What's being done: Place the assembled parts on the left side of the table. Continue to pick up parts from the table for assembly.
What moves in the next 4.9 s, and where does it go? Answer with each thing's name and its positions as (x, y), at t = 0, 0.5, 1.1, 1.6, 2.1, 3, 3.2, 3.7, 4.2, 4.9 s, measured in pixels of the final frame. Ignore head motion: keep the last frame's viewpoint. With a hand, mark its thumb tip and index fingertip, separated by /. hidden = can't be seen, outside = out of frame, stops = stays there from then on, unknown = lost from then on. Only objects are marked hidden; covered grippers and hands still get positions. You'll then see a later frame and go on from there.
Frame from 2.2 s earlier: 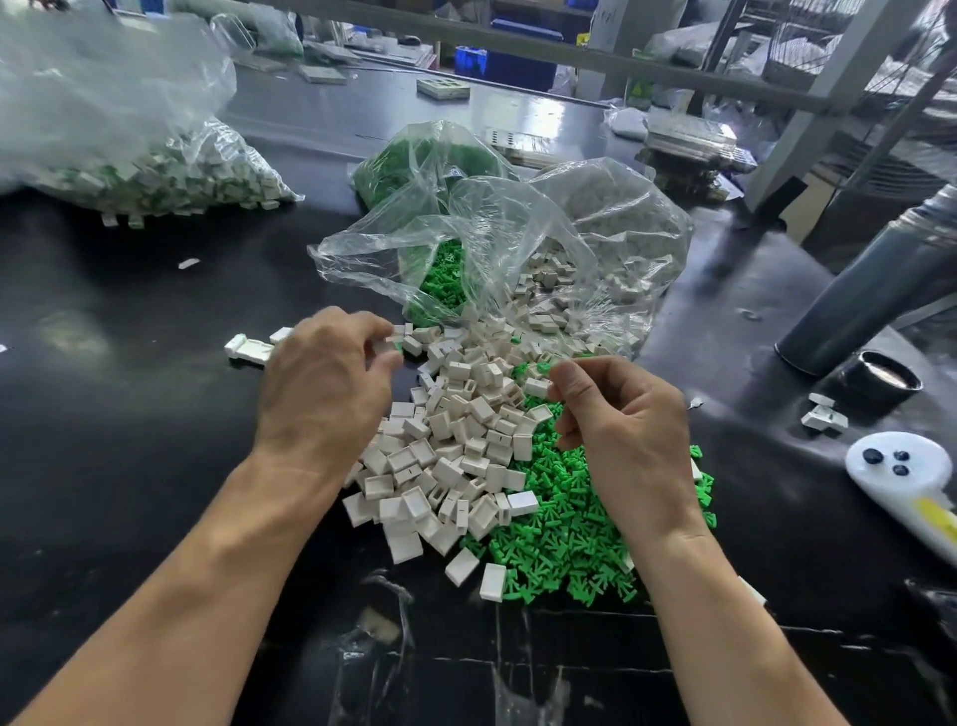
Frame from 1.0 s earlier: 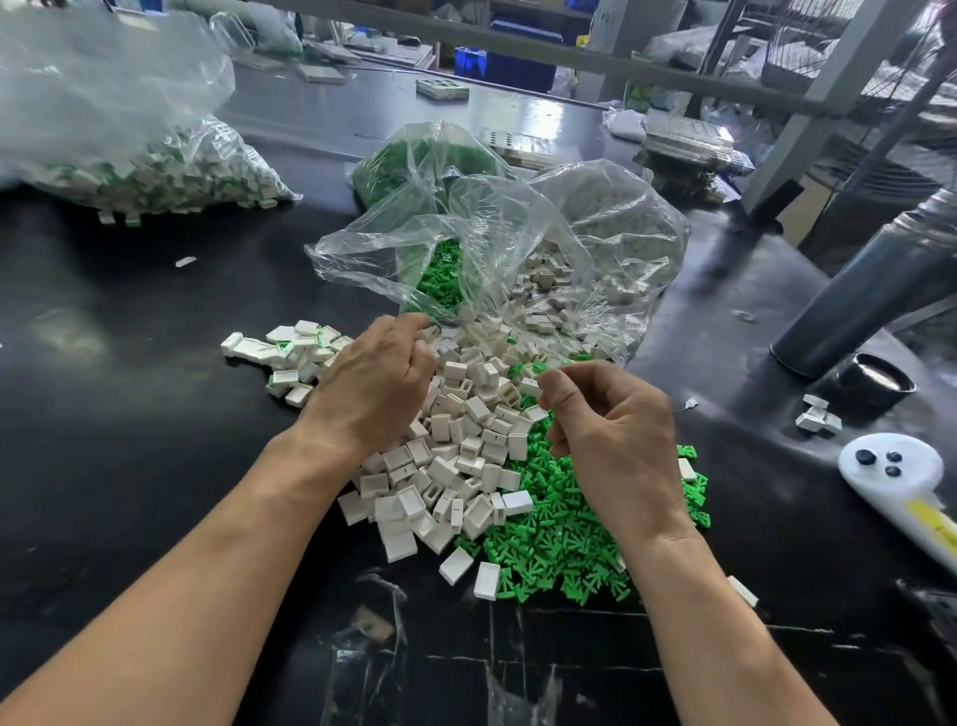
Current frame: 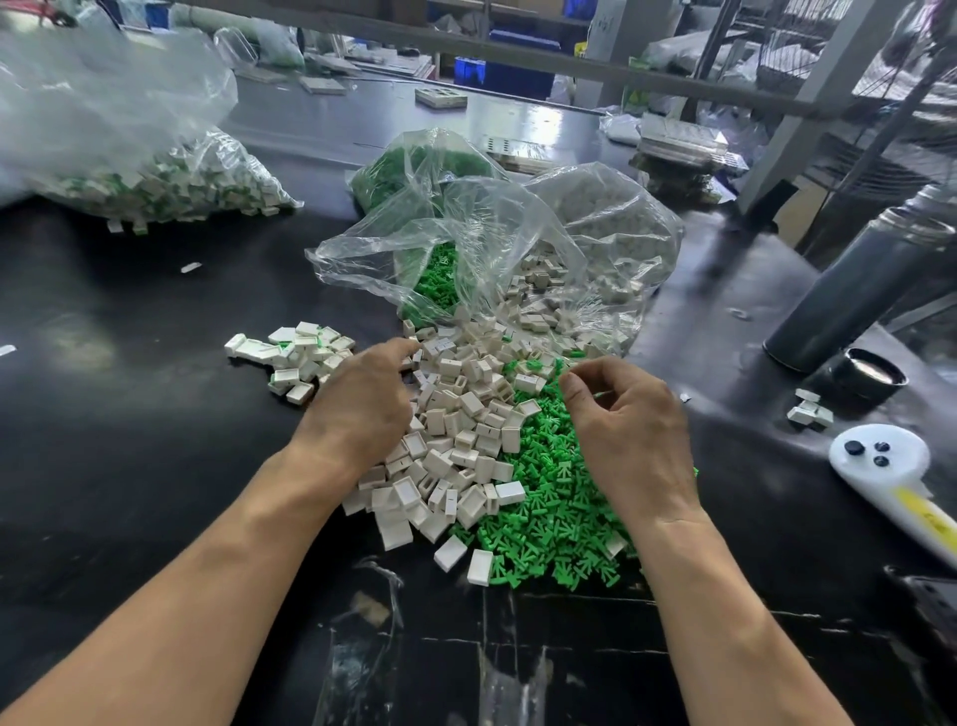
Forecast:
small white plastic housing: hidden hidden hidden hidden (506, 352) (501, 373) (499, 371) (500, 367) (499, 379) (529, 370)
small green plastic clip: hidden hidden hidden hidden hidden (517, 371) (514, 372) (513, 368) (525, 369) (543, 369)
left hand: (389, 371)/(414, 333) (402, 369)/(415, 349) (415, 378)/(421, 372) (413, 375)/(417, 373) (502, 356)/(507, 344) (506, 384)/(510, 359) (503, 379)/(505, 361) (506, 377)/(503, 365) (492, 390)/(503, 375) (534, 377)/(532, 377)
right hand: (564, 372)/(563, 381) (579, 398)/(579, 397) (555, 405)/(557, 409) (555, 408)/(555, 406) (558, 363)/(553, 364) (518, 384)/(521, 371) (516, 384)/(518, 373) (520, 379)/(518, 372) (514, 391)/(509, 381) (563, 332)/(505, 411)

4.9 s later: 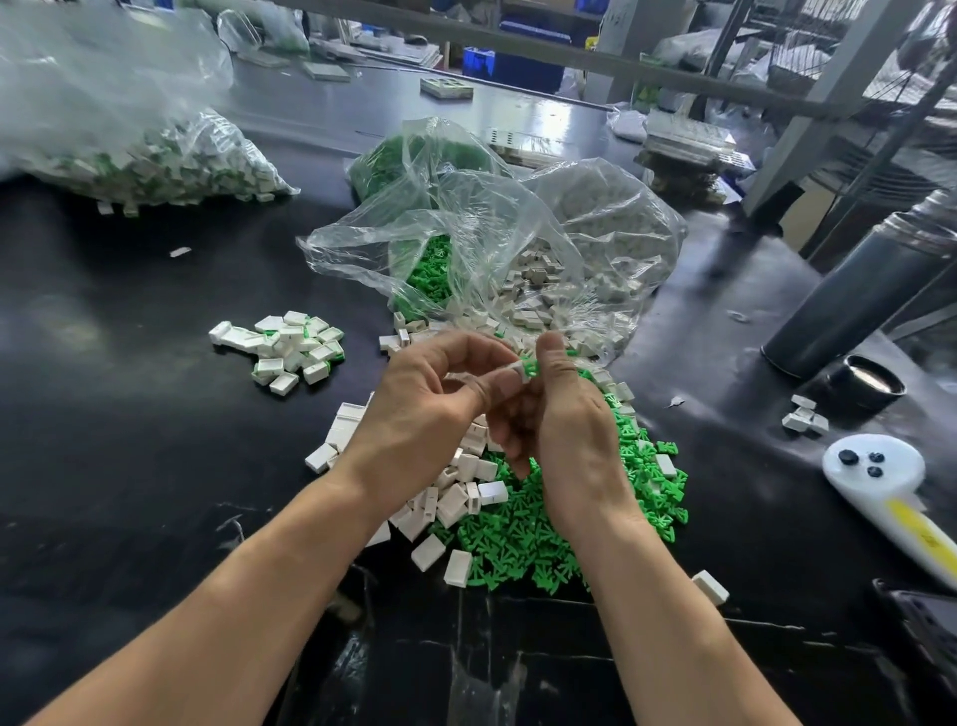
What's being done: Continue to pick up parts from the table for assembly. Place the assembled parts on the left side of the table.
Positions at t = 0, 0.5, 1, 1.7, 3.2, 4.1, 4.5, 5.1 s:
small white plastic housing: (514, 367) (525, 370) (534, 372) (505, 353) (329, 338) hidden hidden hidden
small green plastic clip: (529, 367) (537, 372) (528, 364) (515, 353) hidden hidden hidden hidden
left hand: (520, 375)/(518, 374) (529, 374)/(526, 378) (540, 381)/(542, 380) (509, 361)/(507, 356) (341, 338)/(333, 328) (398, 361)/(402, 355) (436, 336)/(430, 321) (498, 362)/(493, 359)
right hand: (551, 329)/(487, 409) (556, 323)/(483, 395) (558, 343)/(485, 366) (557, 326)/(521, 369) (546, 374)/(546, 388) (565, 389)/(576, 380) (540, 396)/(542, 392) (535, 369)/(539, 372)

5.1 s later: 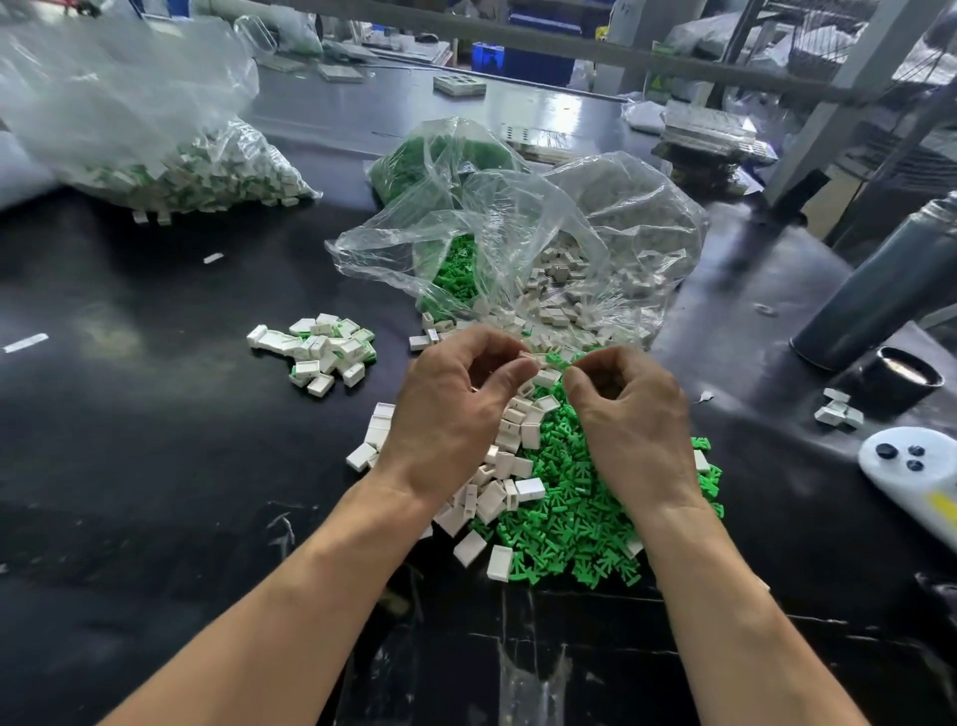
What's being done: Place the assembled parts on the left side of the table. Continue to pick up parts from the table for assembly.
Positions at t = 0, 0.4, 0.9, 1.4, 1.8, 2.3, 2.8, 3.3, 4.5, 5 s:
small white plastic housing: (529, 358) (520, 347) (513, 355) (513, 366) (512, 363) (513, 374) (512, 376) (510, 376) hidden hidden
small green plastic clip: hidden (558, 321) (530, 350) (527, 367) (527, 364) (522, 375) (518, 378) hidden (551, 369) (556, 368)
left hand: (534, 361)/(528, 358) (526, 355)/(526, 337) (525, 364)/(524, 348) (517, 375)/(522, 359) (515, 374)/(518, 356) (506, 385)/(517, 371) (501, 384)/(513, 373) (501, 384)/(509, 384) (549, 383)/(554, 374) (544, 382)/(549, 379)
right hand: (568, 367)/(571, 370) (569, 323)/(557, 306) (536, 357)/(539, 338) (531, 377)/(525, 360) (533, 370)/(530, 358) (535, 386)/(525, 378) (531, 385)/(523, 378) (526, 394)/(515, 387) (566, 332)/(497, 361) (571, 324)/(509, 385)

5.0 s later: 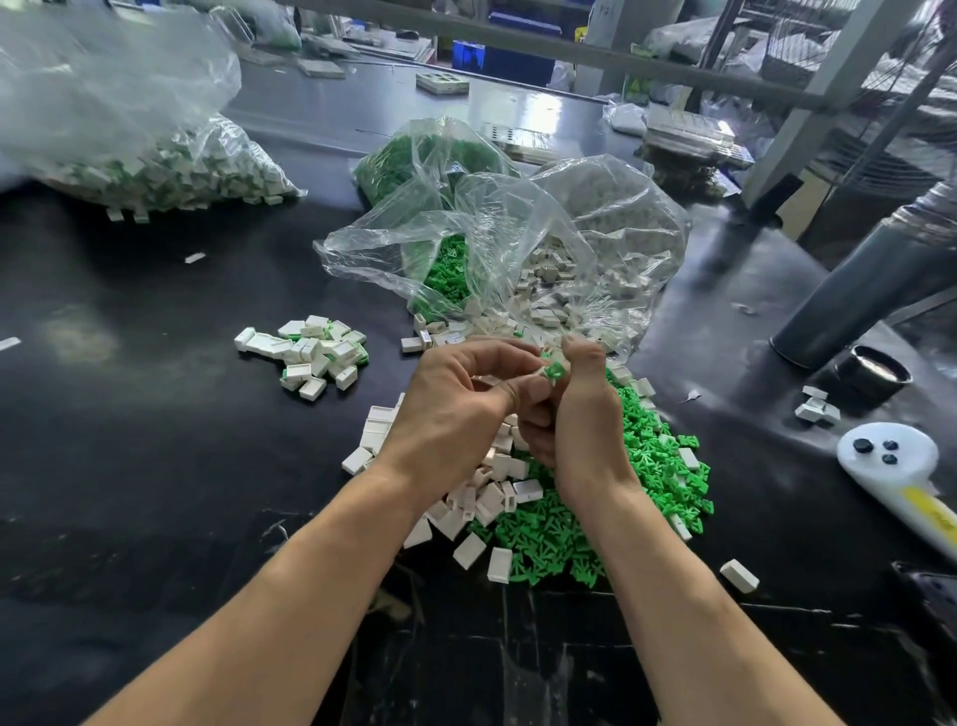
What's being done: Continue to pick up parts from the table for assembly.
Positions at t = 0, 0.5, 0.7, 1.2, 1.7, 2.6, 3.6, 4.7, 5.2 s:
small green plastic clip: (553, 371) (551, 371) (550, 373) (559, 372) (546, 364) (523, 349) hidden (520, 350) hidden
left hand: (540, 385)/(546, 382) (547, 383)/(557, 380) (546, 385)/(555, 380) (552, 384)/(552, 380) (548, 377)/(554, 378) (521, 361)/(522, 353) (510, 380)/(524, 364) (516, 366)/(515, 343) (514, 377)/(520, 354)
right hand: (567, 327)/(509, 389) (569, 338)/(511, 381) (564, 343)/(497, 365) (567, 340)/(518, 382) (558, 344)/(506, 393) (546, 346)/(535, 356) (524, 376)/(525, 372) (528, 372)/(528, 352) (524, 380)/(524, 364)

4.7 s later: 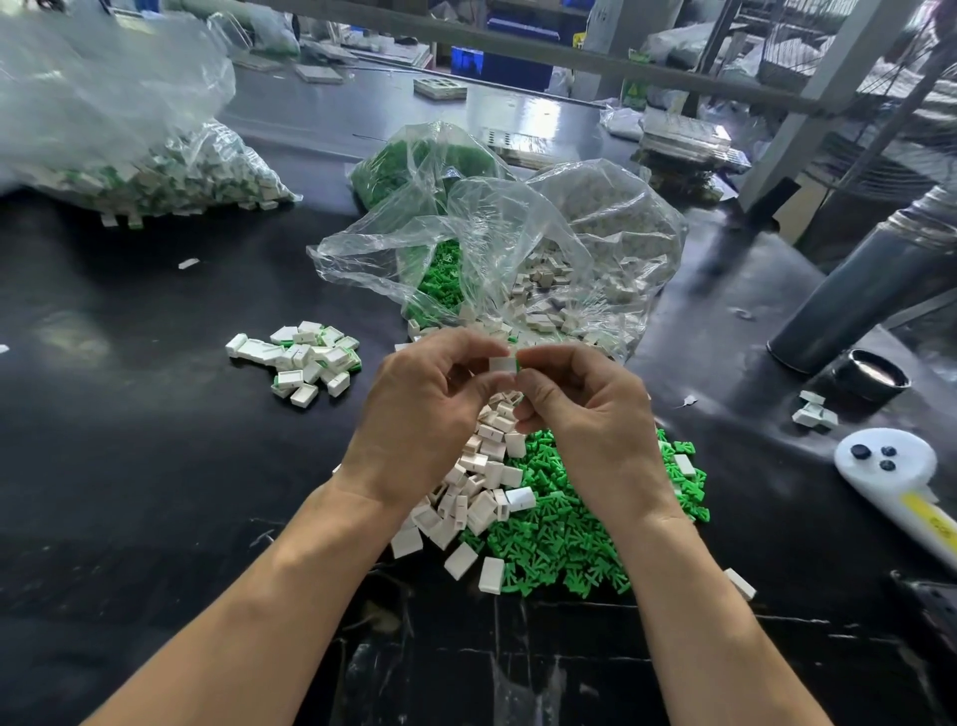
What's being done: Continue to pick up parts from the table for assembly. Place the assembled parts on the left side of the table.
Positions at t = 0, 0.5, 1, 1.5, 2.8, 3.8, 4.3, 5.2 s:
left hand: (509, 373)/(508, 349) (508, 384)/(513, 361) (523, 385)/(518, 359) (458, 367)/(451, 347) (458, 370)/(462, 342) (461, 375)/(466, 352) (478, 352)/(479, 327) (516, 370)/(513, 343)
right hand: (522, 378)/(522, 359) (518, 386)/(518, 370) (523, 382)/(524, 368) (553, 362)/(547, 357) (568, 403)/(572, 402) (570, 371)/(559, 353) (558, 357)/(558, 355) (548, 355)/(541, 359)

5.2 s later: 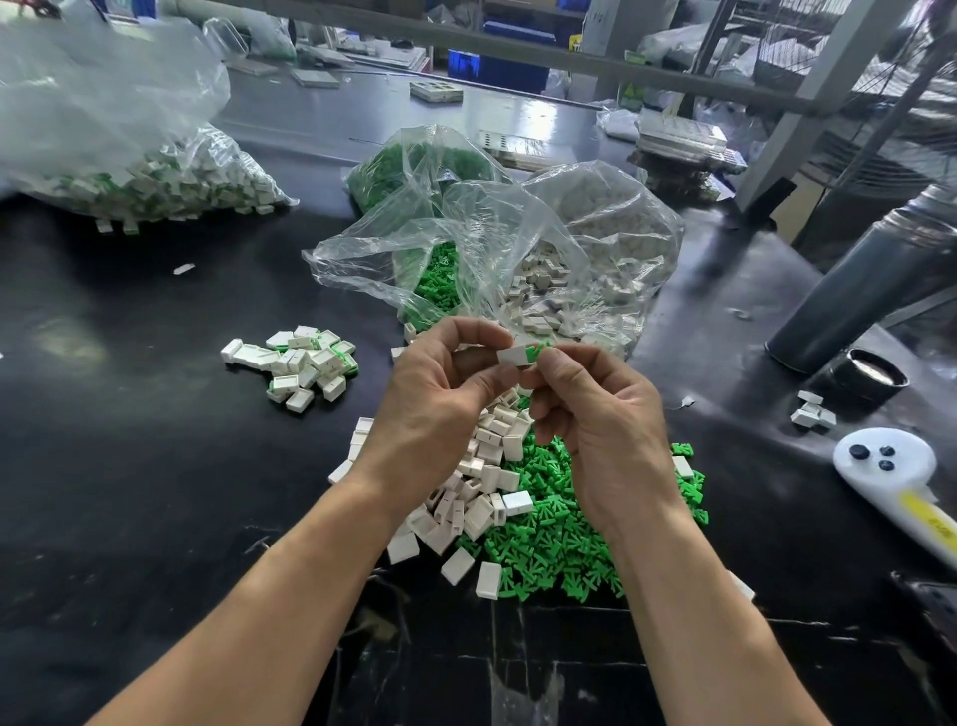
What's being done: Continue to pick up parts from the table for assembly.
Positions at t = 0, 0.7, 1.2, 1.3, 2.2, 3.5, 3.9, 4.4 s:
small white plastic housing: (511, 356) (510, 362) (515, 366) (510, 367) (503, 387) (513, 372) hidden hidden
small green plastic clip: (534, 352) (531, 356) (535, 360) (529, 361) hidden (523, 368) (542, 381) (539, 374)
left hand: (512, 374)/(508, 347) (509, 378)/(514, 354) (509, 381)/(515, 356) (500, 381)/(510, 356) (493, 389)/(518, 374) (515, 379)/(518, 370) (538, 391)/(543, 393) (540, 384)/(549, 385)
right hand: (543, 358)/(536, 362) (534, 365)/(525, 367) (537, 365)/(532, 376) (536, 367)/(530, 380) (519, 393)/(516, 406) (567, 338)/(523, 382) (550, 341)/(508, 414) (564, 345)/(495, 404)

